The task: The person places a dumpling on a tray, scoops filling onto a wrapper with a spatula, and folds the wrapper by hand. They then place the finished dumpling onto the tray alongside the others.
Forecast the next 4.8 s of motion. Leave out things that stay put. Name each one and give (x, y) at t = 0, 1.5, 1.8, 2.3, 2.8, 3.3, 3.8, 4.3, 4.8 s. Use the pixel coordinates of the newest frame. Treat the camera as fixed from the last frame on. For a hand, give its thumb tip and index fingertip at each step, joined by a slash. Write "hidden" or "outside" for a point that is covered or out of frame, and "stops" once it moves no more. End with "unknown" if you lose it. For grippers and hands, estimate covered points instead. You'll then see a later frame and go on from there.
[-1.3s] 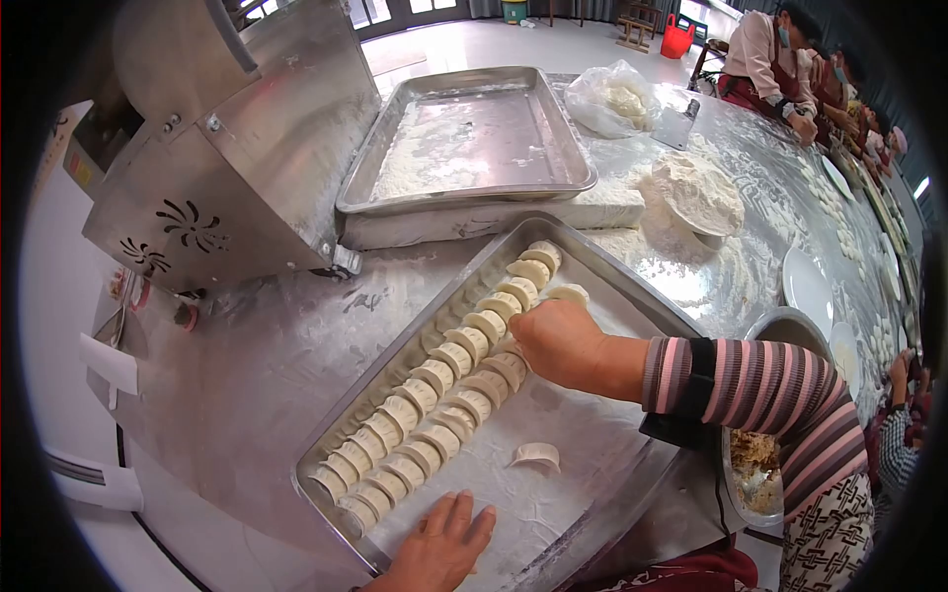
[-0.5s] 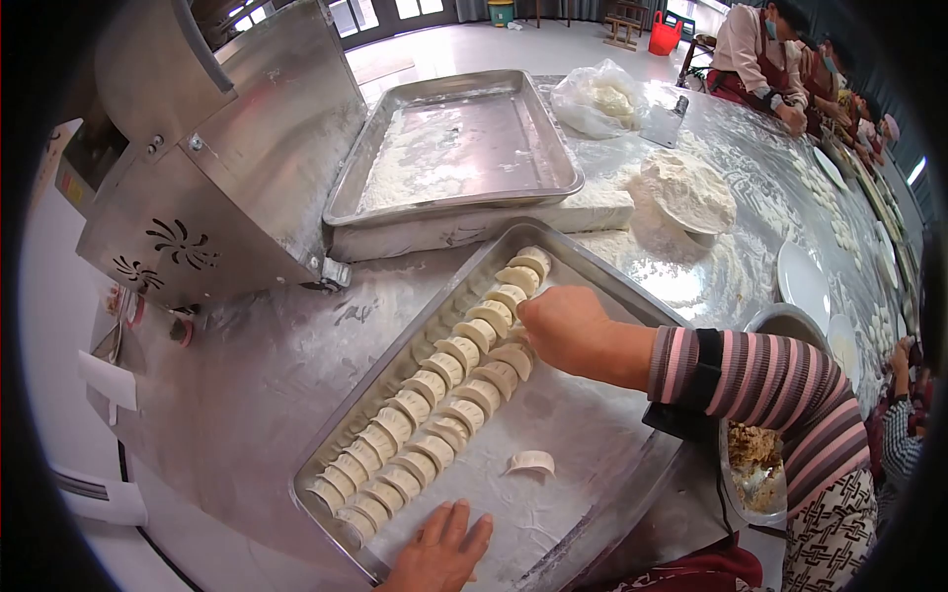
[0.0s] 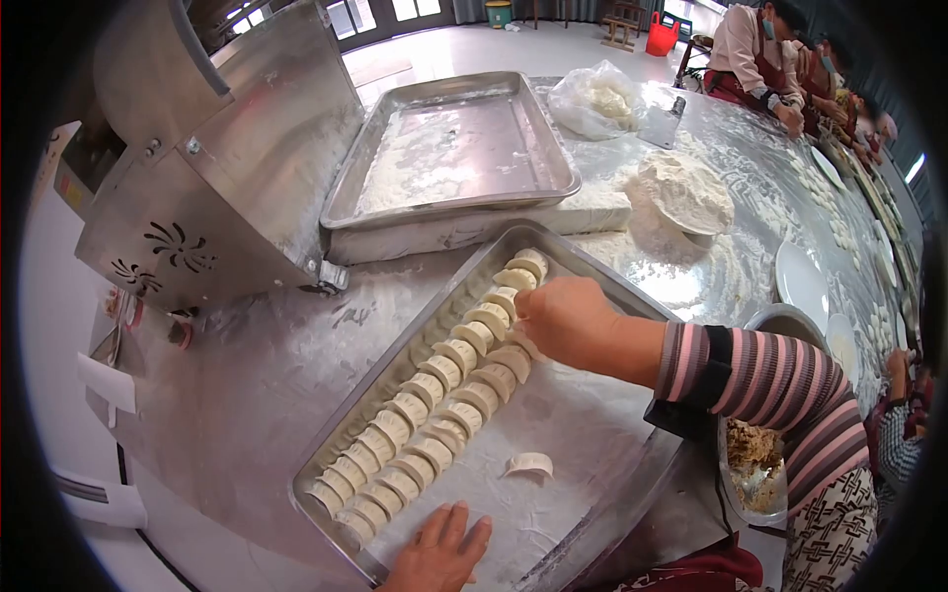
crescent dumpling: (529, 465) (529, 465) (529, 465) (529, 465) (554, 369) (572, 273) (554, 283) (552, 283) (565, 286)
crescent dumpling: (523, 339) (539, 323) stops
right hand: (539, 328)/(535, 325) (556, 297)/(565, 295) (565, 297)/(562, 296) (538, 359)/(549, 351) (533, 469)/(526, 455) (582, 280)/(585, 272) (568, 283)/(571, 274) (579, 292)/(578, 286) (703, 319)/(701, 317)

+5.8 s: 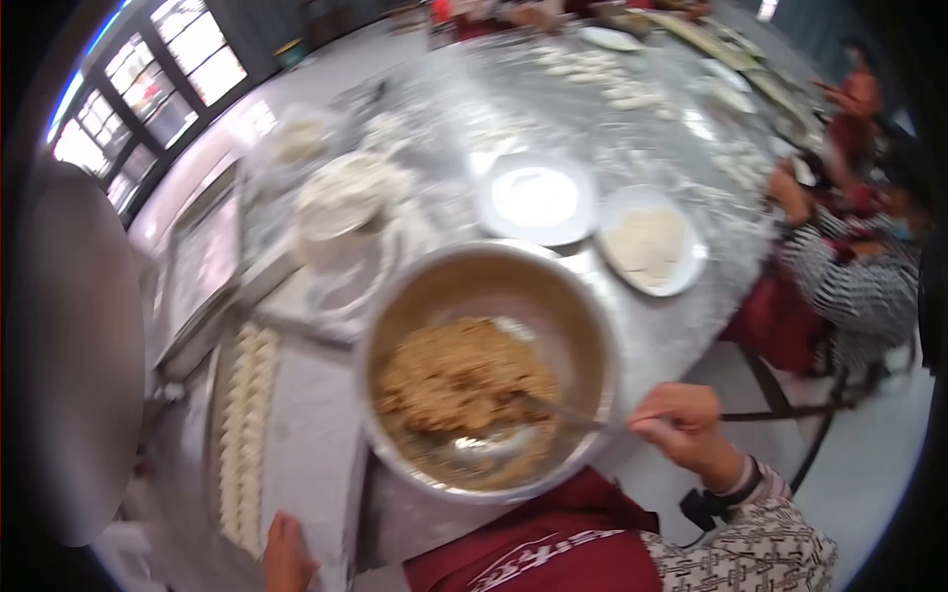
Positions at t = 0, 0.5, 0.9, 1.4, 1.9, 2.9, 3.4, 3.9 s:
flat metal spatula: (570, 416) (559, 415) (559, 415) (559, 415) (544, 409) (568, 413) (563, 421) (533, 433)
round dumpling wrapper: hidden (681, 241) (642, 229) (640, 271) (403, 497) (409, 523) (401, 522) (396, 520)
left hand: (313, 560)/(292, 522) (299, 552)/(278, 527) (398, 554)/(391, 538) (469, 541)/(492, 504) (392, 499)/(386, 470) (412, 521)/(406, 504) (396, 518)/(393, 498) (383, 521)/(385, 497)
right hand: (633, 427)/(638, 422) (680, 280)/(685, 268) (613, 260)/(620, 252) (637, 270)/(624, 265) (593, 440)/(614, 408) (555, 445)/(552, 441) (538, 455)/(534, 449) (520, 462)/(518, 454)

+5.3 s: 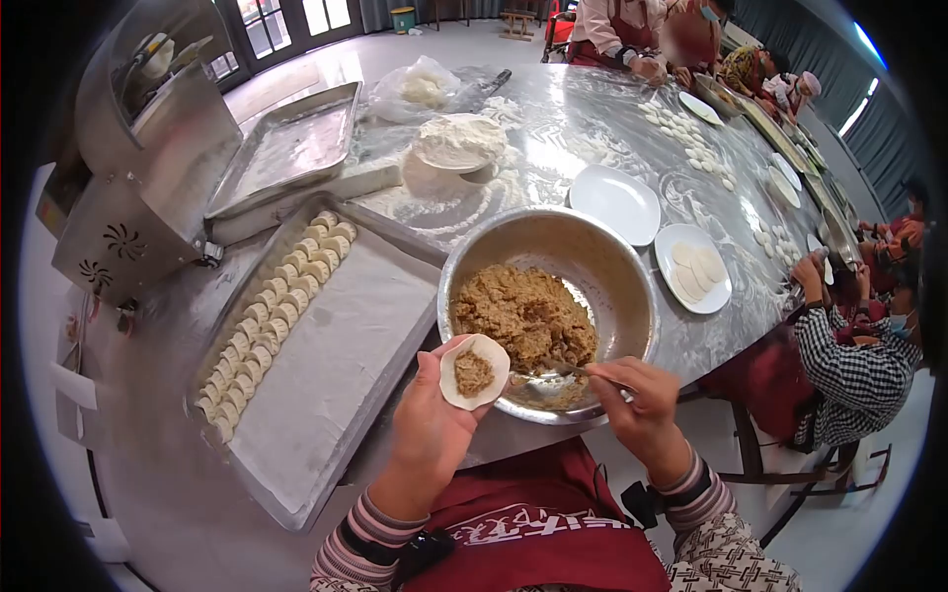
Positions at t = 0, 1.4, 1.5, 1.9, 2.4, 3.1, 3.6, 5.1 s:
flat metal spatula: (578, 373) (540, 412) (543, 400) (559, 383) (593, 340) (614, 369) stops
round dumpling wrapper: (474, 371) (480, 391) (489, 397) (497, 403) (493, 390) (532, 425) (531, 416) (525, 423)
left hand: (420, 347)/(471, 337) (427, 363)/(482, 353) (433, 364)/(493, 356) (443, 363)/(512, 366) (448, 363)/(502, 356) (548, 433)/(551, 393) (548, 437)/(539, 378) (537, 432)/(542, 399)
right hand: (599, 377)/(597, 366) (568, 447)/(567, 440) (596, 395)/(582, 391) (605, 356)/(590, 357) (611, 334)/(612, 332) (546, 439)/(540, 422) (548, 432)/(545, 403) (548, 418)/(553, 409)

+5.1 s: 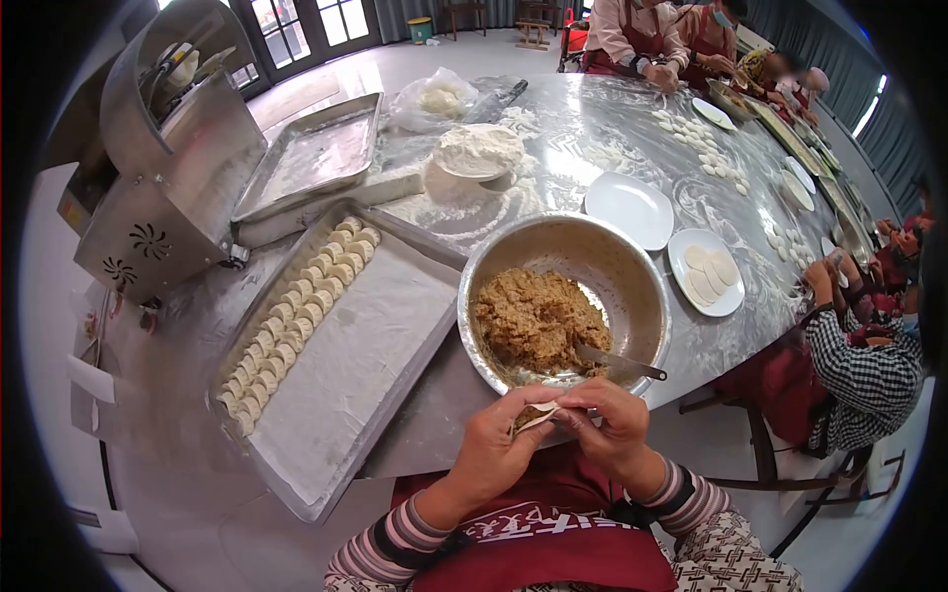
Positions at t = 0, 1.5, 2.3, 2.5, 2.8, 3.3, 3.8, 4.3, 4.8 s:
flat metal spatula: (622, 364) (622, 364) (622, 364) (622, 364) (622, 364) (622, 364) (620, 370) (614, 359) (617, 404)
left hand: (550, 424)/(555, 392) (541, 410)/(547, 379) (541, 412)/(544, 373) (542, 415)/(551, 377) (550, 418)/(540, 374) (547, 418)/(542, 370) (550, 418)/(553, 384) stops
right hand: (560, 410)/(565, 401) (557, 408)/(568, 393) (556, 404)/(565, 392) (559, 411)/(569, 399) (553, 407)/(563, 392) (554, 410)/(559, 400) (640, 393)/(651, 372) (627, 361)/(625, 351) (663, 408)/(659, 397)

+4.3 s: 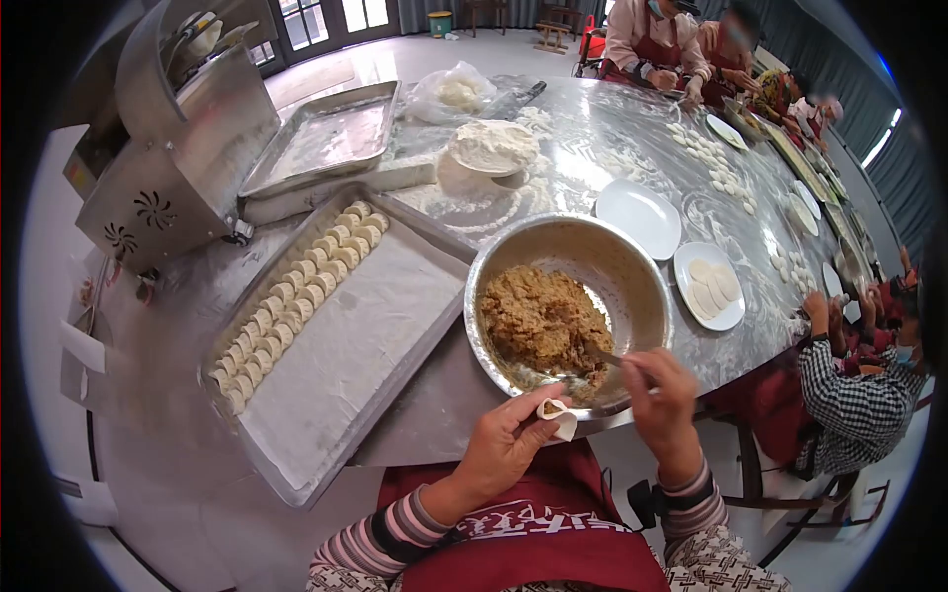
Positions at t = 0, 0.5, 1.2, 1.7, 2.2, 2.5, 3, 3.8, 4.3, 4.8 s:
flat metal spatula: (618, 363) (621, 406) (610, 391) (613, 350) stops
round dumpling wrapper: (557, 417) (554, 416) (550, 414) (554, 412) (551, 408) (540, 407) (540, 407) (548, 403) (548, 403) (541, 422)
left hand: (554, 421)/(559, 386) (551, 418)/(553, 381) (548, 416)/(551, 388) (547, 416)/(557, 384) (546, 419)/(550, 377) (544, 419)/(544, 375) (540, 423)/(542, 368) (552, 423)/(550, 377) (544, 430)/(543, 369) (554, 435)/(566, 410)
right hand: (630, 366)/(630, 355) (667, 413)/(662, 403) (656, 376)/(643, 377) (621, 360)/(620, 351) (556, 424)/(573, 389) (551, 416)/(559, 401) (551, 419)/(557, 404) (556, 412)/(559, 397) (557, 414)/(560, 402) (530, 441)/(522, 416)

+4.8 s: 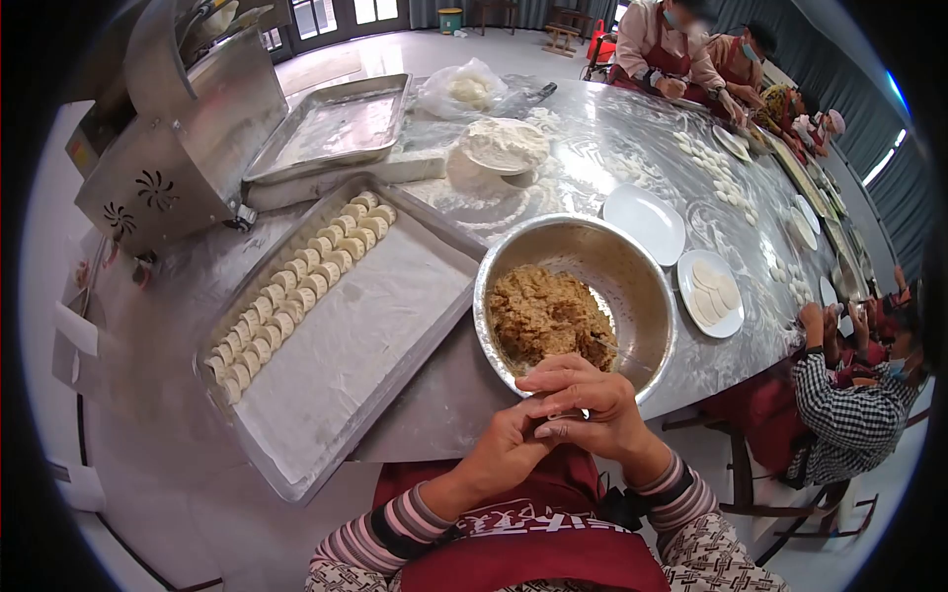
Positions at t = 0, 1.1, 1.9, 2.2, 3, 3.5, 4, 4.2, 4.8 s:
round dumpling wrapper: (551, 420) (528, 422) (540, 407) (539, 404) (549, 400) (548, 406) (540, 414) (537, 428) hidden
left hand: (562, 434)/(574, 409) (548, 423)/(550, 385) (548, 416)/(550, 372) (553, 414)/(555, 375) (564, 418)/(561, 370) (520, 383)/(569, 377) (519, 376)/(570, 387) stops
right hand: (540, 438)/(534, 413) (531, 434)/(520, 412) (540, 419)/(537, 388) (543, 415)/(539, 380) (558, 403)/(562, 365) (559, 416)/(558, 386) (551, 422)/(545, 403) (549, 427)/(535, 416) (538, 441)/(527, 427)

